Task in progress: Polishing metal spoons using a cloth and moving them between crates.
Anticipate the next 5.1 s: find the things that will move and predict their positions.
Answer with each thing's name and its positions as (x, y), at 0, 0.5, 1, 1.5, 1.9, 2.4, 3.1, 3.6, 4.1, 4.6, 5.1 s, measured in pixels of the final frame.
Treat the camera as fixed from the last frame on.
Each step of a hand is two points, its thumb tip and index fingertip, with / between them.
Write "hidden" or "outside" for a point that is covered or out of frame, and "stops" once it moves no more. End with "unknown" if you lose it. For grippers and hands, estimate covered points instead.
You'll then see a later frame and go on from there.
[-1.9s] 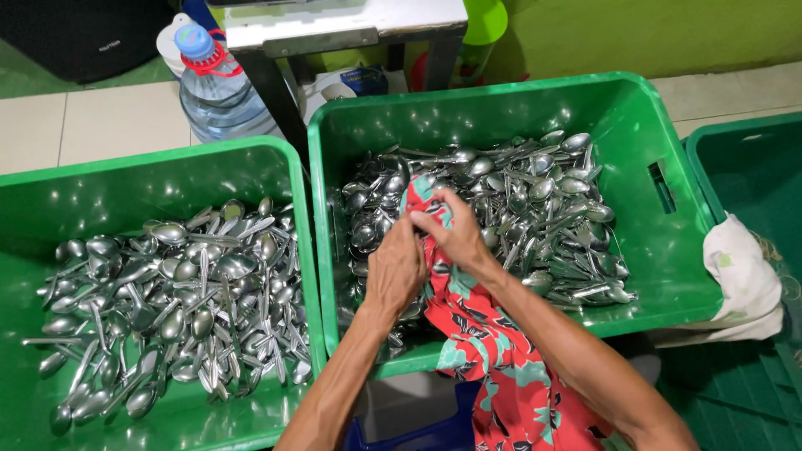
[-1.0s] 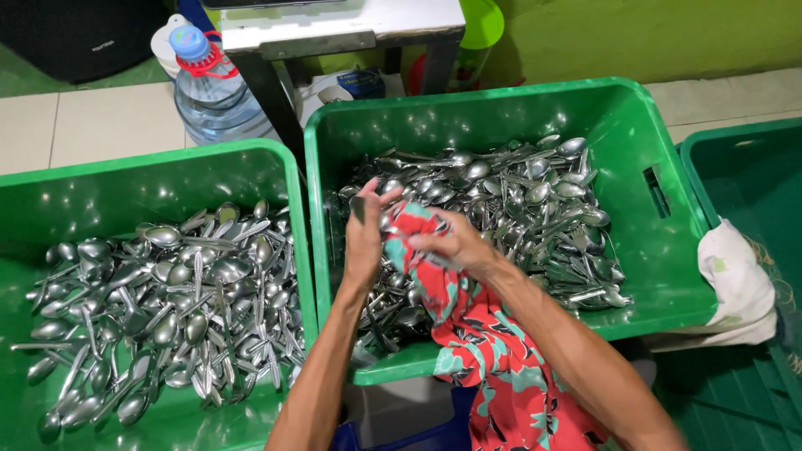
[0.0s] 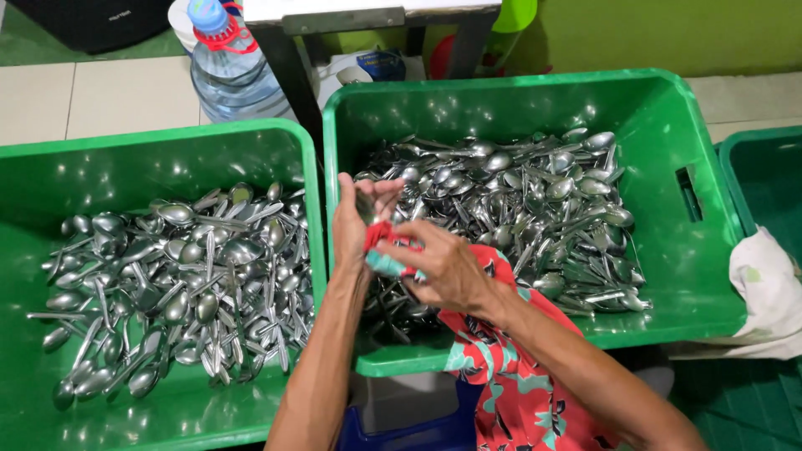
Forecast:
red floral cloth: (508, 357) (510, 367) (493, 352) (477, 336) (480, 336) (494, 349) (502, 301) (515, 293) (508, 302) (491, 327) (496, 325)
metal spoon: (372, 225) (360, 236) (406, 261) (409, 283) (413, 275) (378, 253) (260, 231) (152, 210) stops
metal spoon: hidden hidden hidden hidden hidden hidden hidden hidden (410, 195) (423, 210) (444, 199)
left hand: (337, 173)/(374, 187) (332, 170)/(365, 171) (387, 184)/(423, 171) (397, 204)/(384, 158) (404, 190)/(427, 175) (339, 177)/(362, 171) (368, 181)/(373, 174) (380, 224)/(381, 229) (400, 201)/(406, 204) (402, 218)/(412, 222) (402, 219)/(410, 223)
right hand: (398, 271)/(375, 245) (420, 317)/(403, 307) (405, 226)/(405, 200) (400, 232)/(397, 219) (411, 228)/(416, 231) (429, 296)/(434, 299) (526, 156)/(529, 178) (531, 160)/(534, 185) (501, 165)/(501, 172) (445, 209)/(441, 179) (470, 206)/(463, 203)

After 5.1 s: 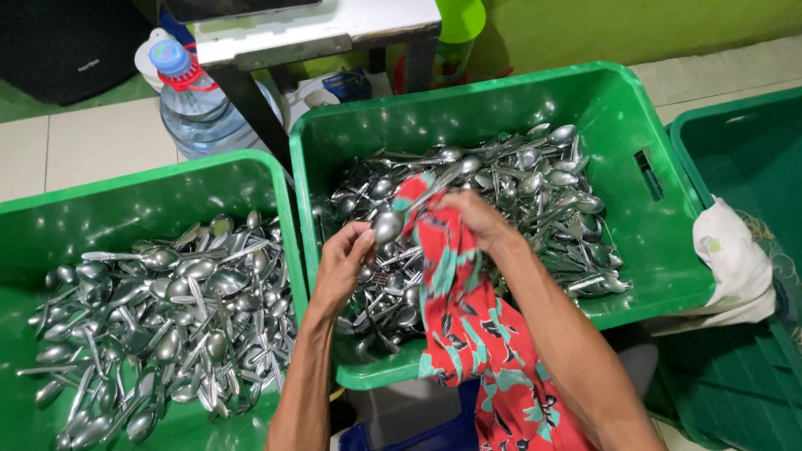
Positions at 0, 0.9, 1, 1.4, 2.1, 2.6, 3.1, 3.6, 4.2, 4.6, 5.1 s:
red floral cloth: (476, 326) (476, 333) (477, 332) (473, 305) (476, 333) (470, 335) (472, 334) (466, 323) (466, 316) (470, 337) (472, 334)
metal spoon: (407, 210) (384, 229) (384, 226) (395, 210) (379, 231) (380, 190) (410, 169) (376, 207) (395, 218) (390, 228) (398, 232)
left hand: (369, 234)/(378, 237) (365, 232)/(373, 238) (358, 231)/(368, 237) (356, 230)/(365, 237) (359, 231)/(371, 238) (346, 216)/(341, 203) (416, 233)/(400, 228) (368, 228)/(389, 231) (383, 239)/(397, 244) (394, 243)/(401, 250) (388, 240)/(401, 250)
right hand: (437, 212)/(430, 211) (416, 239)/(391, 205) (426, 228)/(409, 198) (467, 176)/(465, 181) (402, 242)/(388, 212) (390, 246)/(402, 255) (393, 232)/(415, 243) (434, 195)/(439, 181) (440, 195)/(444, 187) (405, 224)/(412, 214) (412, 217)/(412, 204)

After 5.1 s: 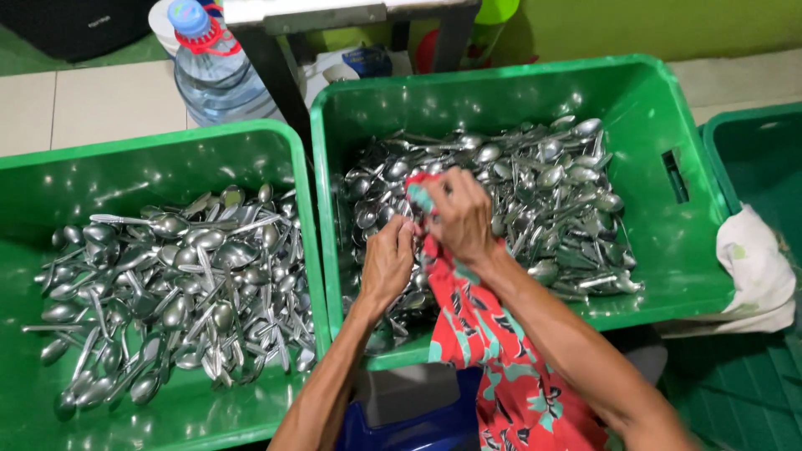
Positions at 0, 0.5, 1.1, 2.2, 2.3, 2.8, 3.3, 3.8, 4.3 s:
red floral cloth: (482, 326) (475, 322) (474, 314) (490, 349) (494, 350) (492, 355) (496, 365) (478, 347) (476, 330)
metal spoon: (415, 218) (404, 206) (425, 220) (339, 258) (332, 265) (255, 252) (161, 236) stops
left hand: (407, 225)/(419, 237) (399, 222)/(416, 230) (427, 223)/(406, 249) (278, 189)/(315, 189) (267, 192)/(303, 192) (251, 130)/(256, 127) (521, 225)/(503, 215) (490, 214)/(475, 203) (391, 211)/(402, 215)
right hand: (429, 204)/(432, 191) (425, 203)/(425, 190) (418, 209)/(424, 222) (383, 277)/(376, 266) (391, 284)/(382, 287) (396, 305)/(375, 292) (398, 314)/(407, 306) (396, 297)/(409, 288) (401, 213)/(398, 197)

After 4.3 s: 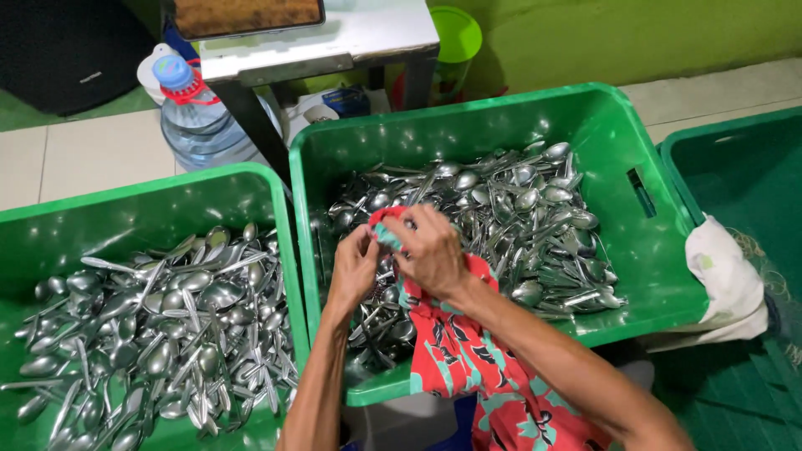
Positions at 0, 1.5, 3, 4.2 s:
red floral cloth: (470, 351) (473, 320) (470, 337) (472, 340)
metal spoon: (375, 234) (407, 223) (419, 182) (400, 214)
left hand: (380, 239)/(391, 243) (384, 239)/(386, 240) (448, 267)/(432, 241) (389, 234)/(411, 245)
right hand: (390, 241)/(386, 226) (466, 201)/(458, 196) (413, 222)/(428, 237) (430, 220)/(420, 208)

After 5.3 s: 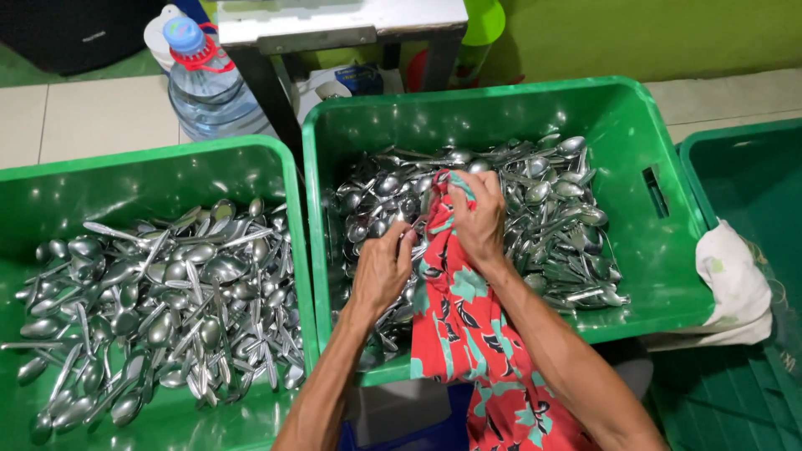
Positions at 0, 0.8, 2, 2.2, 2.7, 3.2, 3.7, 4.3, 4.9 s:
red floral cloth: (474, 326) (470, 333) (468, 320) (471, 305) (466, 305) (496, 291) (493, 267) (475, 303) (481, 279)
metal spoon: (420, 219) (404, 215) (320, 229) hidden hidden hidden hidden hidden hidden
left hand: (411, 235)/(417, 242) (411, 215)/(424, 210) (308, 177)/(317, 162) (234, 148)/(140, 122) (410, 202)/(424, 215) (386, 196)/(391, 229) (368, 143)/(363, 187) (446, 192)/(448, 164) (447, 159)/(461, 149)
right hand: (457, 191)/(451, 176) (401, 224)/(413, 240) (446, 192)/(441, 202) (488, 171)/(500, 158) (444, 245)/(456, 173) (518, 201)/(495, 186) (585, 178)/(549, 154) (496, 223)/(467, 226) (523, 268)/(503, 232)

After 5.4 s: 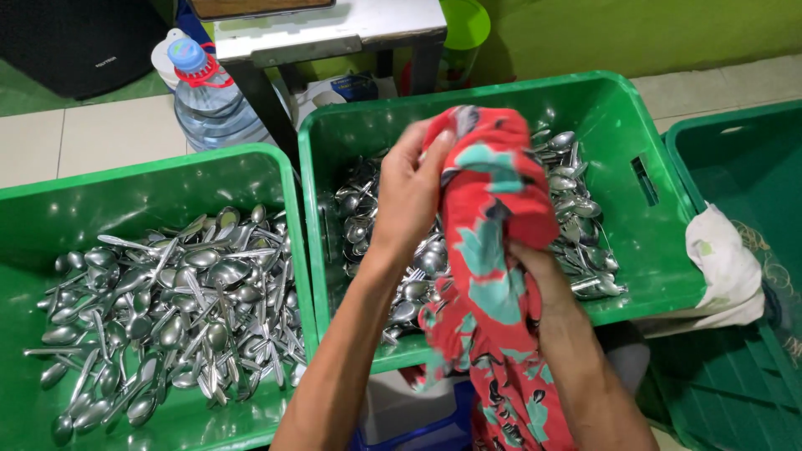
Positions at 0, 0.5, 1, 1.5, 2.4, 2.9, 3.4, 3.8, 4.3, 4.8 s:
red floral cloth: (491, 263) (499, 293) (577, 263) (527, 285) (517, 281) (504, 302) (494, 299) (508, 311) (512, 312) (505, 316)
large metal spoon: hidden hidden hidden hidden hidden (407, 184) (389, 193) (394, 208) (401, 198) (390, 200)
left hand: (452, 132)/(461, 120) (498, 193)/(489, 202) (570, 349)/(535, 252) (498, 287)/(495, 282) (412, 202)/(404, 208) (378, 205)/(383, 220) (373, 215)/(379, 235) (391, 219)/(394, 235) (385, 220)/(386, 239) (384, 217)/(388, 238)
right hand: (501, 235)/(498, 248) (530, 225)/(509, 194) (635, 204)/(627, 158) (540, 138)/(538, 149) (508, 158)/(509, 164) (439, 158)/(448, 169) (441, 160)/(447, 154) (407, 204)/(410, 191) (442, 171)/(451, 152) (418, 187)/(413, 177)

